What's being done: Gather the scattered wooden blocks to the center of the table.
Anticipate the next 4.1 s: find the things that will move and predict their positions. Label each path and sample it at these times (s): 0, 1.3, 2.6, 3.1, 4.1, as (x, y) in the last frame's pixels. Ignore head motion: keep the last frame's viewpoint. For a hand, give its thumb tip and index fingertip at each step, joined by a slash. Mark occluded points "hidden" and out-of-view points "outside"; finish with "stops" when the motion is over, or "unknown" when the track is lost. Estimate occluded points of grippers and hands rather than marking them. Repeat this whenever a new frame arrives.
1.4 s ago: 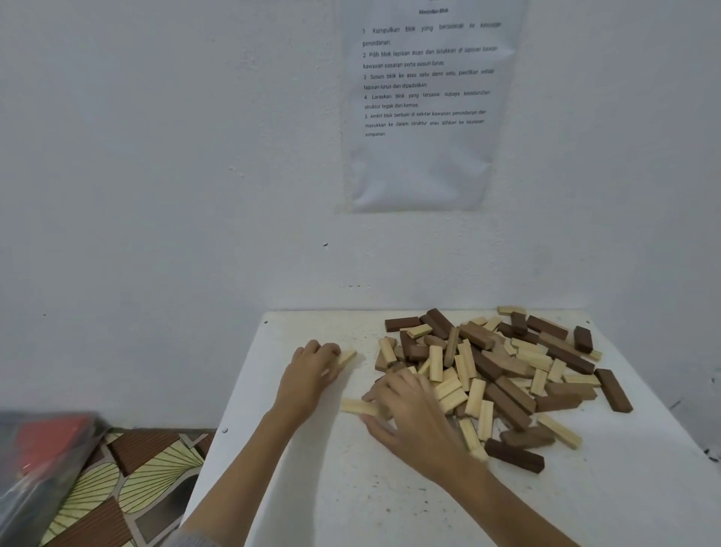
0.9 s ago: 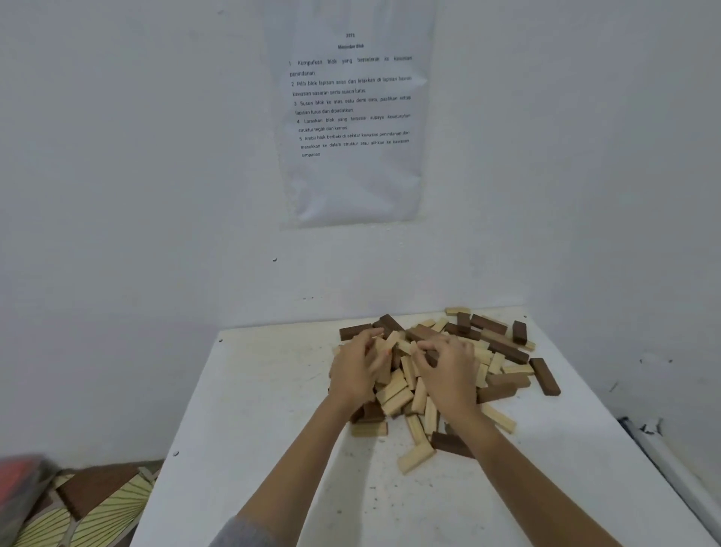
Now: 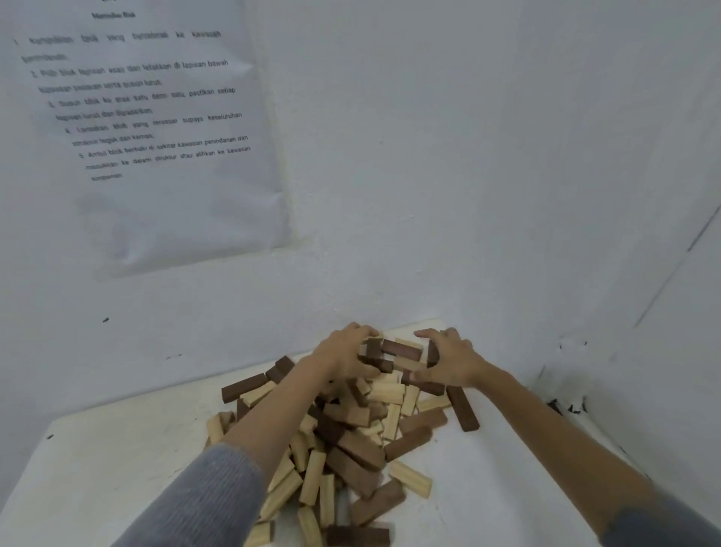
pile of wooden blocks: (336, 440) (336, 440) (336, 440) (336, 440) (320, 445)
left hand: (379, 369)/(378, 330) (383, 373)/(386, 344) (361, 353)/(374, 326) (270, 388)/(272, 353) (292, 424)/(289, 382)
right hand: (408, 375)/(415, 332) (404, 376)/(411, 346) (393, 365)/(400, 337) (296, 398)/(312, 373) (340, 398)/(325, 380)

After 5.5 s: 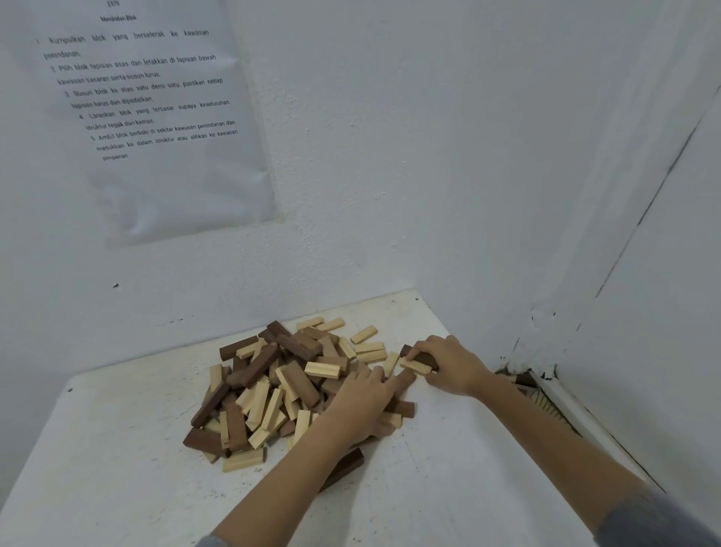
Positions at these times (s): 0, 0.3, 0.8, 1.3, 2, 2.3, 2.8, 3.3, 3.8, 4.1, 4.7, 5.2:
pile of wooden blocks: (293, 395) (293, 395) (293, 395) (293, 395) (297, 397) (287, 401) (295, 394) (302, 392) (307, 386) (312, 387) (337, 380) (355, 371)
left hand: (391, 418)/(406, 364) (379, 401)/(401, 374) (394, 436)/(403, 405) (386, 408)/(397, 374) (282, 385)/(270, 350) (242, 378)/(232, 347) (214, 387)/(205, 367) (225, 361)/(222, 345) (234, 347)/(239, 334) (241, 343)/(242, 334) (274, 350)/(262, 337) (293, 347)/(276, 338)
right hand: (427, 370)/(407, 357) (422, 369)/(411, 340) (433, 388)/(433, 355) (419, 393)/(418, 360) (298, 368)/(306, 342) (284, 386)/(308, 339) (237, 504)/(253, 412) (206, 509)/(212, 458) (219, 478)/(222, 440) (232, 469)/(235, 438) (277, 457)/(277, 433) (314, 447)/(306, 419)

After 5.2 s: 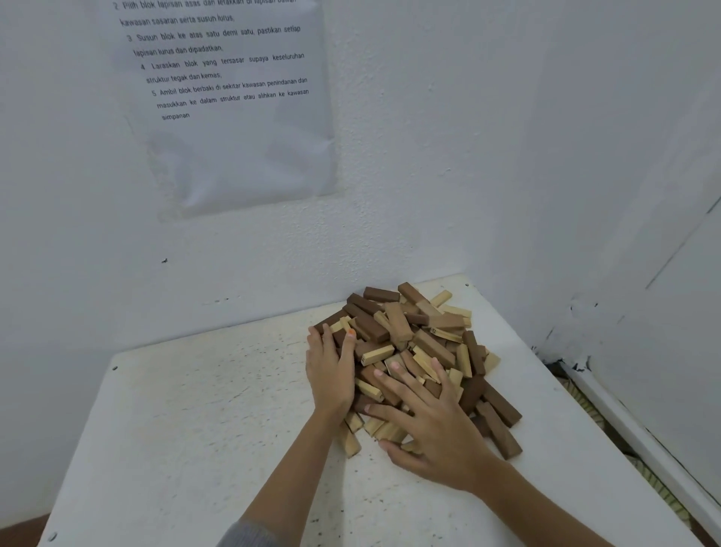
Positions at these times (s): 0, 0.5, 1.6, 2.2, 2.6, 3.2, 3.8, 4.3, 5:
dark brown wooden block: hidden hidden hidden hidden hidden (368, 315) (348, 281) (338, 292) (326, 349)
dark brown wooden block: hidden hidden hidden hidden hidden hidden hidden (383, 291) (370, 334)
dark brown wooden block: hidden hidden hidden hidden hidden (411, 299) (416, 282) (411, 295) (403, 322)
left hand: (348, 332)/(325, 321) (356, 322)/(326, 314) (422, 423)/(348, 333) (401, 369)/(354, 322) (372, 321)/(373, 302) (379, 317)/(379, 305) (330, 263)/(342, 271) (348, 283)/(338, 274) (323, 332)/(319, 320)
right hand: (379, 437)/(368, 407) (398, 432)/(390, 383) (426, 454)/(455, 362) (439, 425)/(447, 355) (439, 313)/(434, 297) (410, 287)/(409, 286) (403, 259)/(401, 260) (375, 293)/(389, 282) (374, 315)/(374, 308)

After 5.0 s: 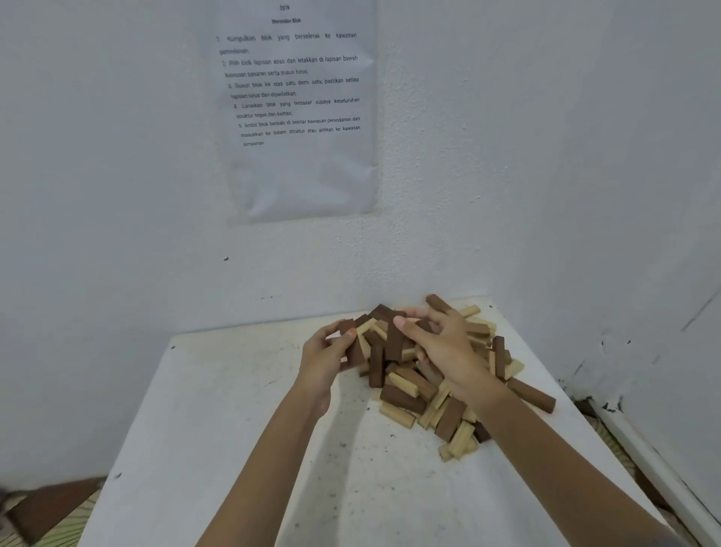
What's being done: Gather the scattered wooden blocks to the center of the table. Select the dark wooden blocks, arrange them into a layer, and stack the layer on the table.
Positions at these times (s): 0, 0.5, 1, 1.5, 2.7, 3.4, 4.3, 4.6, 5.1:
dark brown wooden block: (354, 347) (343, 452) (339, 513) (341, 530) (325, 524) (208, 521) (173, 490) stops
dark brown wooden block: (394, 336) (379, 487) (364, 545) (366, 546) (342, 532) (223, 523) (189, 489) stops
dark brown wooden block: (425, 329) (410, 460) (392, 497) (394, 512) (363, 511) (248, 505) (213, 476) stops
left hand: (353, 331)/(350, 322) (341, 457)/(339, 431) (331, 524)/(327, 493) outside/(342, 522) outside outside (162, 546)/(177, 516) stops
right hand: (399, 320)/(400, 315) (376, 456)/(384, 454) (360, 505)/(367, 504) (395, 503)/(388, 490) outside outside (193, 520)/(190, 519) stops

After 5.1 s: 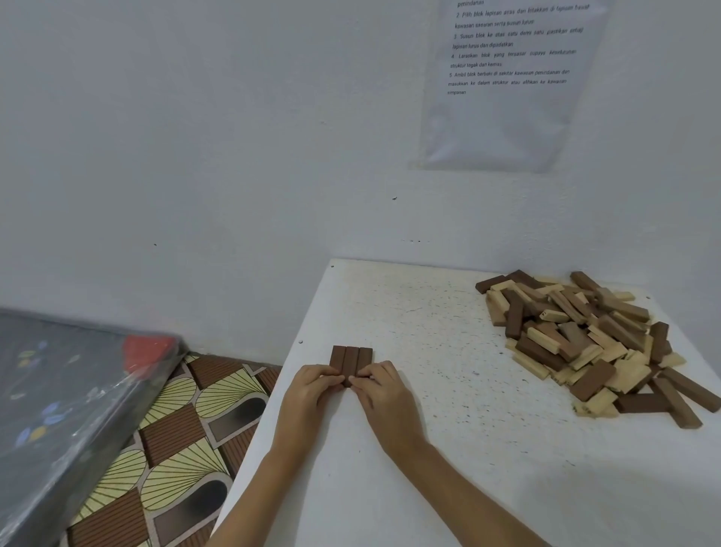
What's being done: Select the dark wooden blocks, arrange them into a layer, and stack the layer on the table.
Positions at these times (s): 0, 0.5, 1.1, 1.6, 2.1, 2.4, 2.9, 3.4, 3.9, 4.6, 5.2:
light brown wooden block: hidden hidden hidden hidden (548, 294) (544, 278) (564, 279) (560, 268) (523, 307) (472, 415) (476, 418)
light brown wooden block: hidden hidden hidden hidden hidden hidden (612, 300) (604, 264) (554, 312) (499, 419) (494, 419)
light brown wooden block: hidden hidden hidden hidden (621, 330) (635, 293) (630, 276) (626, 260) (601, 297) (552, 366) (513, 422)
left hand: (332, 394)/(341, 378) (341, 396)/(341, 383) (527, 372)/(523, 367) (572, 313)/(559, 303) (565, 291)/(544, 296) (560, 281)/(547, 282) (560, 263)/(565, 271) (554, 258)/(563, 262) (522, 292)/(522, 289) (469, 407)/(459, 390) (461, 409)/(460, 386)
right hand: (357, 386)/(355, 384) (392, 384)/(380, 368) (582, 382)/(577, 367) (620, 338)/(620, 320) (601, 329)/(607, 317) (626, 296)/(638, 291) (607, 286)/(629, 300) (600, 250)/(611, 256) (552, 292)/(547, 306) (499, 392)/(504, 399) (517, 408)/(519, 399)

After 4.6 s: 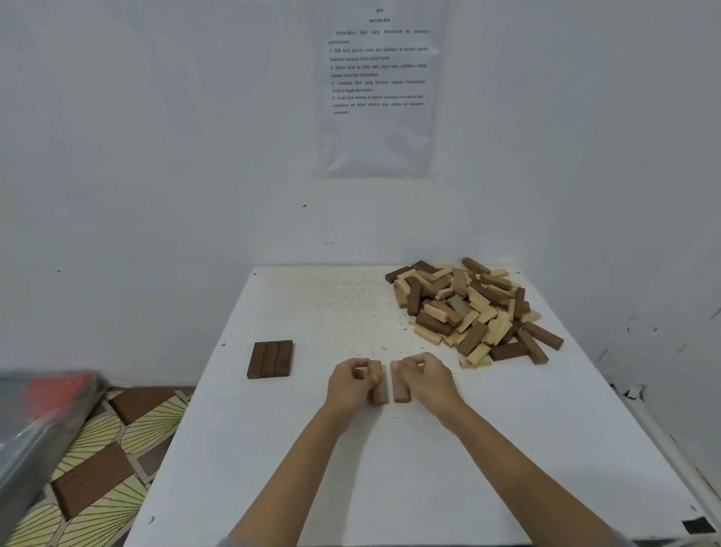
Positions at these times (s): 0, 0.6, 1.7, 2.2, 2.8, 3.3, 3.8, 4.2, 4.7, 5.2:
light brown wooden block: (379, 382) (383, 385) (392, 389) (392, 389) (393, 389) (392, 389) (392, 389) (392, 389) (380, 386) (288, 362)
light brown wooden block: (400, 381) (398, 383) (392, 376) (391, 375) (393, 375) (393, 376) (393, 376) (392, 377) (380, 373) (291, 348)
light brown wooden block: (435, 329) (411, 382) (393, 364) (392, 364) (393, 364) (393, 364) (394, 365) (393, 365) (380, 361) (294, 336)
left hand: (376, 376)/(369, 364) (371, 380)/(371, 361) (400, 397)/(367, 351) (389, 397)/(367, 352) (382, 394)/(378, 354) (384, 393)/(382, 385) (381, 398)/(379, 377) (384, 400)/(385, 358) (370, 397)/(374, 352) (280, 374)/(285, 329)
right hand: (398, 358)/(403, 364) (414, 370)/(417, 363) (400, 388)/(418, 386) (406, 387)/(421, 381) (409, 396)/(410, 358) (407, 397)/(404, 374) (402, 394)/(399, 351) (401, 398)/(399, 354) (389, 396)/(388, 356) (302, 373)/(306, 325)

